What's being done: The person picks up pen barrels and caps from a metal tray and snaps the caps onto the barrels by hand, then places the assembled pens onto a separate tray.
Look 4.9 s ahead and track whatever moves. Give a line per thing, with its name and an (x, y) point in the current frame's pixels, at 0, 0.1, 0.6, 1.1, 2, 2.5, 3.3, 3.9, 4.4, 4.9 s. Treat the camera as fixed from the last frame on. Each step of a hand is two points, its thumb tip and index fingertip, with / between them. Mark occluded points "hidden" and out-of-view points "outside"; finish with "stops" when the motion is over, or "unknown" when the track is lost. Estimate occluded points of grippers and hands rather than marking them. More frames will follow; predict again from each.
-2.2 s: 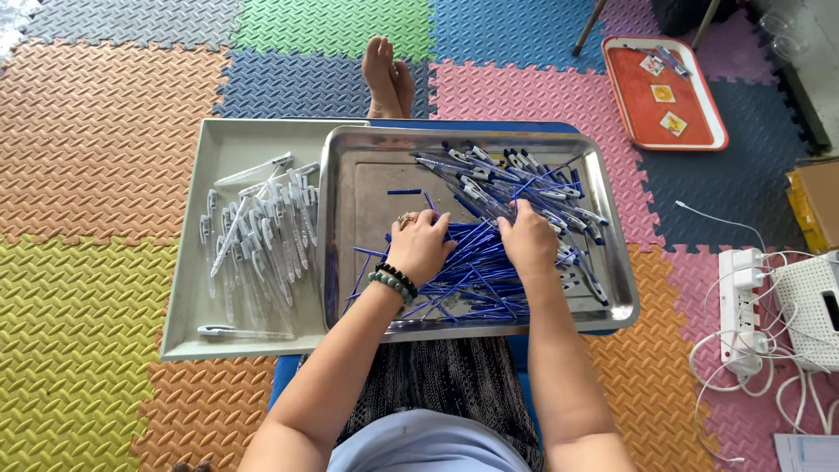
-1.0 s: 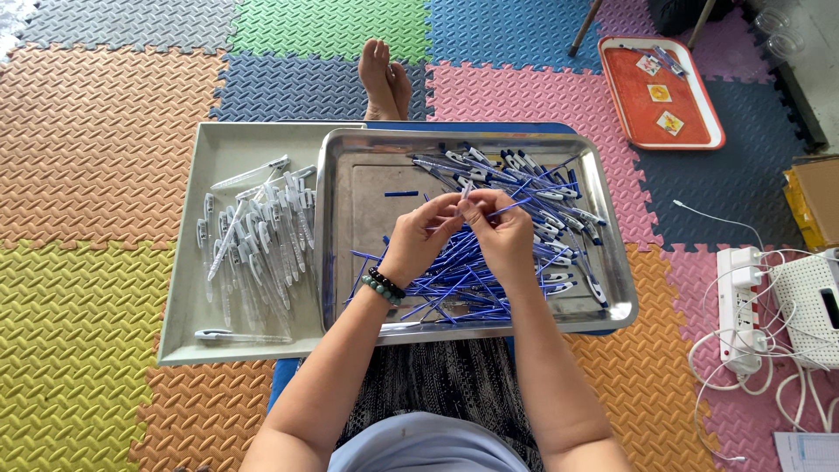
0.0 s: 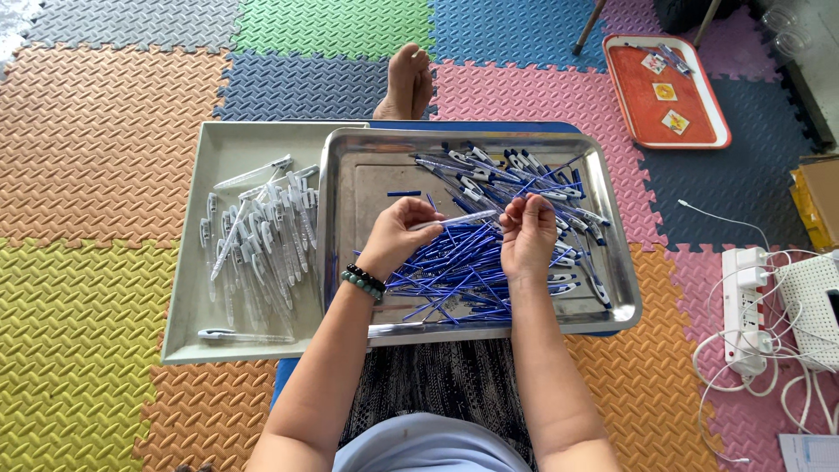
clear pen with white clip: (454, 220) (447, 210) (437, 222) (442, 239) (444, 234) (444, 233) (444, 235) (453, 255) (453, 255) (448, 274)
blue ink refill: (527, 208) (531, 205) (520, 208) (490, 218) (488, 230) (489, 229) (486, 233) (513, 223) (514, 223) (520, 220)
left hand: (441, 229)/(436, 207) (434, 220)/(430, 208) (420, 197)/(425, 185) (443, 218)/(439, 193) (450, 237)/(444, 199) (453, 237)/(446, 201) (451, 237)/(446, 204) (460, 259)/(465, 226) (459, 260)/(465, 228) (454, 274)/(470, 234)
right hand: (537, 196)/(528, 195) (530, 195)/(528, 193) (501, 199)/(507, 200) (453, 216)/(463, 214) (449, 222)/(462, 224) (451, 222)/(462, 224) (451, 223)/(462, 226) (471, 205)/(468, 216) (479, 204)/(465, 208) (508, 195)/(492, 196)

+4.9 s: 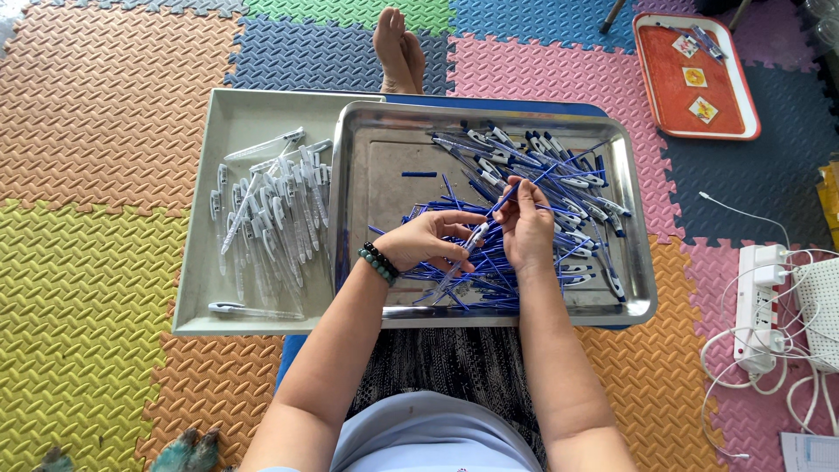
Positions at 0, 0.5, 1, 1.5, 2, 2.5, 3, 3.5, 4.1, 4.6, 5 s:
clear pen with white clip: (460, 260) (452, 235) (444, 262) (438, 246) (439, 228) (428, 203) (377, 207) (324, 211) stops
blue ink refill: (537, 207) (538, 207) (536, 208) (533, 209) (531, 206) (537, 207) (541, 194) (543, 198) (551, 193) (540, 196) (527, 202)
clear pen with white clip: hidden hidden hidden hidden hidden hidden hidden hidden (472, 195) (436, 195) (451, 205)
left hand: (467, 260)/(485, 220) (456, 226)/(470, 194) (466, 238)/(475, 221) (454, 216)/(471, 203) (443, 211)/(451, 182) (429, 207)/(439, 170) (319, 175)/(308, 152) (457, 174)/(471, 165) (459, 198)/(459, 188) (431, 160)/(435, 153) (455, 195)/(457, 179)
right hand: (527, 181)/(510, 181) (500, 182)/(497, 186) (501, 183)/(492, 196) (493, 186)/(482, 199) (484, 192)/(491, 182) (496, 189)/(507, 173) (507, 191)/(526, 173) (529, 188)/(541, 177) (530, 187)/(537, 181) (519, 188)/(522, 187) (493, 192)/(502, 193)

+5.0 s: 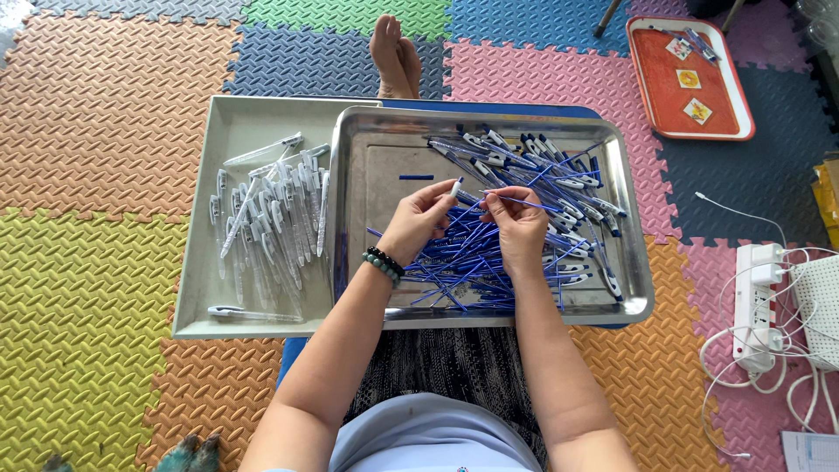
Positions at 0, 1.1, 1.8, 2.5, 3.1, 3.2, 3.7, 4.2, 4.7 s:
blue ink refill: (522, 202) (513, 206) (501, 207) (499, 211) (504, 203) (505, 202) (498, 205) (497, 209) (521, 211)
clear pen with white clip: (447, 206) (460, 224) (460, 223) (456, 225) (459, 225) (458, 224) (458, 224) (458, 223) (461, 233)
left hand: (451, 196)/(453, 181) (464, 220)/(462, 185) (463, 217)/(460, 187) (462, 218)/(458, 190) (460, 220)/(459, 191) (460, 218)/(460, 189) (460, 219)/(457, 186) (459, 217)/(456, 188) (468, 230)/(472, 200)
right hand: (489, 193)/(497, 193) (474, 202)/(488, 203) (468, 205)/(478, 207) (466, 212)/(474, 207) (472, 202)/(480, 202) (474, 202)/(481, 201) (463, 207)/(472, 206) (465, 210)/(472, 208) (491, 202)/(491, 199)

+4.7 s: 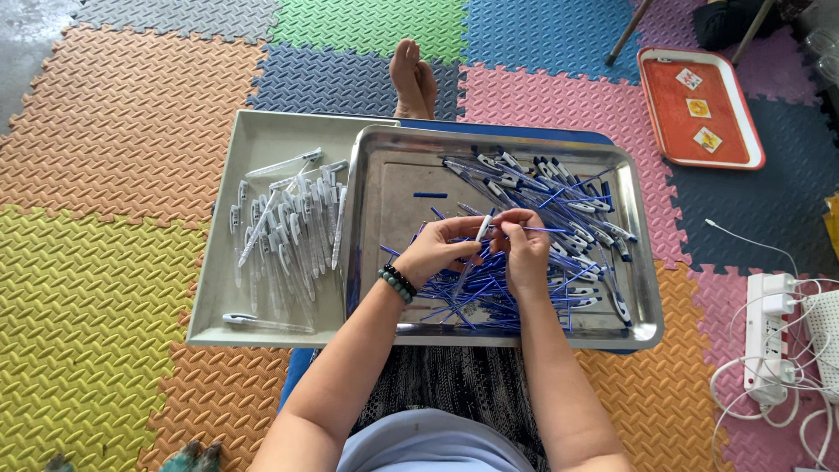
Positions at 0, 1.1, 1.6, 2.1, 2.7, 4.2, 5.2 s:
clear pen with white clip: (473, 249) (473, 253) (470, 256) (471, 253) (460, 258) (450, 254) (359, 199)
left hand: (481, 246)/(486, 217) (479, 254)/(488, 221) (476, 253)/(487, 222) (476, 253)/(487, 221) (461, 246)/(478, 214) (452, 242)/(471, 216) (390, 200)/(391, 162)

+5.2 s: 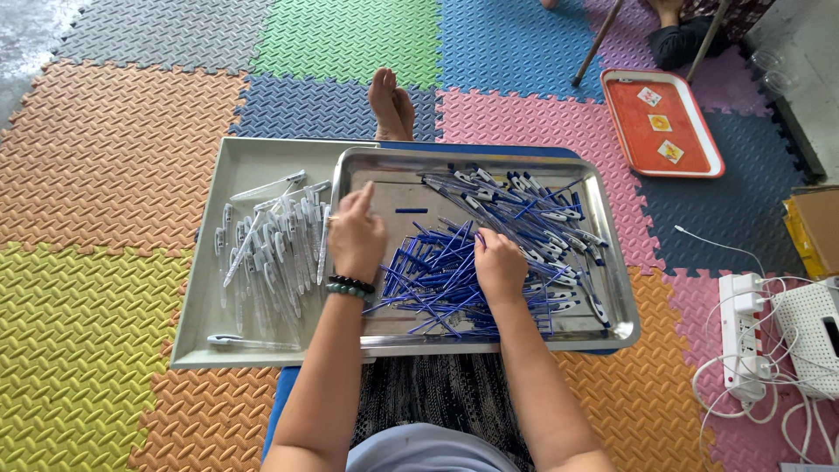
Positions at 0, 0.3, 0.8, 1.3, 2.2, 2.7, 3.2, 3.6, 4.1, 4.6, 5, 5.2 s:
blue ink refill: hidden hidden hidden hidden hidden hidden hidden hidden (533, 232) (519, 218) (504, 211) (503, 218)
clear pen with white clip: (343, 220) (315, 213) (318, 243) stops
clear pen with white clip: hidden hidden hidden (452, 234) (452, 233) (454, 235) (453, 235) (455, 237) (448, 238) (428, 210) (431, 218) (433, 221)
left hand: (373, 220)/(373, 183) (310, 220)/(309, 191) (430, 218)/(430, 208) (448, 237)/(449, 229) (444, 236)/(447, 228) (445, 237)/(448, 229) (446, 236)/(448, 229) (452, 250)/(450, 230) (448, 239)/(449, 229) (431, 217)/(427, 199) (433, 222)/(432, 202) (436, 226)/(435, 205)
right hand: (476, 238)/(480, 232) (473, 242)/(478, 237) (449, 250)/(449, 242) (454, 245)/(453, 235) (451, 244)/(453, 231) (451, 245)/(455, 232) (451, 245)/(454, 232) (455, 240)/(464, 218) (517, 212)/(516, 214) (497, 217)/(503, 216) (488, 213)/(484, 215) (487, 215)/(482, 219)

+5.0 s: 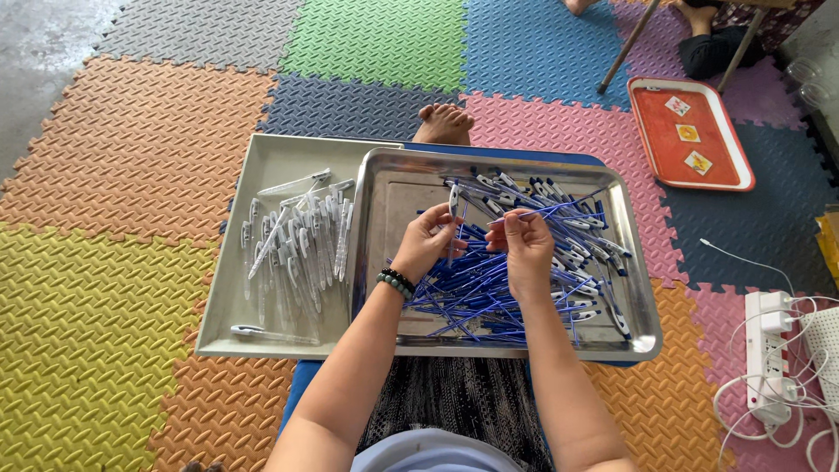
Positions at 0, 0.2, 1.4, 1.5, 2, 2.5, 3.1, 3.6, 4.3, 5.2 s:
blue ink refill: (527, 214) (526, 221) (518, 223) (517, 224) (518, 225) (514, 226) (514, 228) (510, 233) stops
clear pen with white clip: (452, 219) (455, 222) (460, 231) (460, 232) (461, 232) (464, 235) stops
left hand: (455, 223)/(454, 203) (457, 227)/(457, 205) (463, 235)/(462, 214) (463, 235)/(463, 214) (464, 236)/(464, 215) (468, 240)/(469, 218) stops
right hand: (511, 215)/(507, 218) (510, 218)/(504, 221) (494, 220)/(497, 220) (494, 220)/(497, 220) (493, 221)/(495, 221) (483, 225)/(490, 225) stops

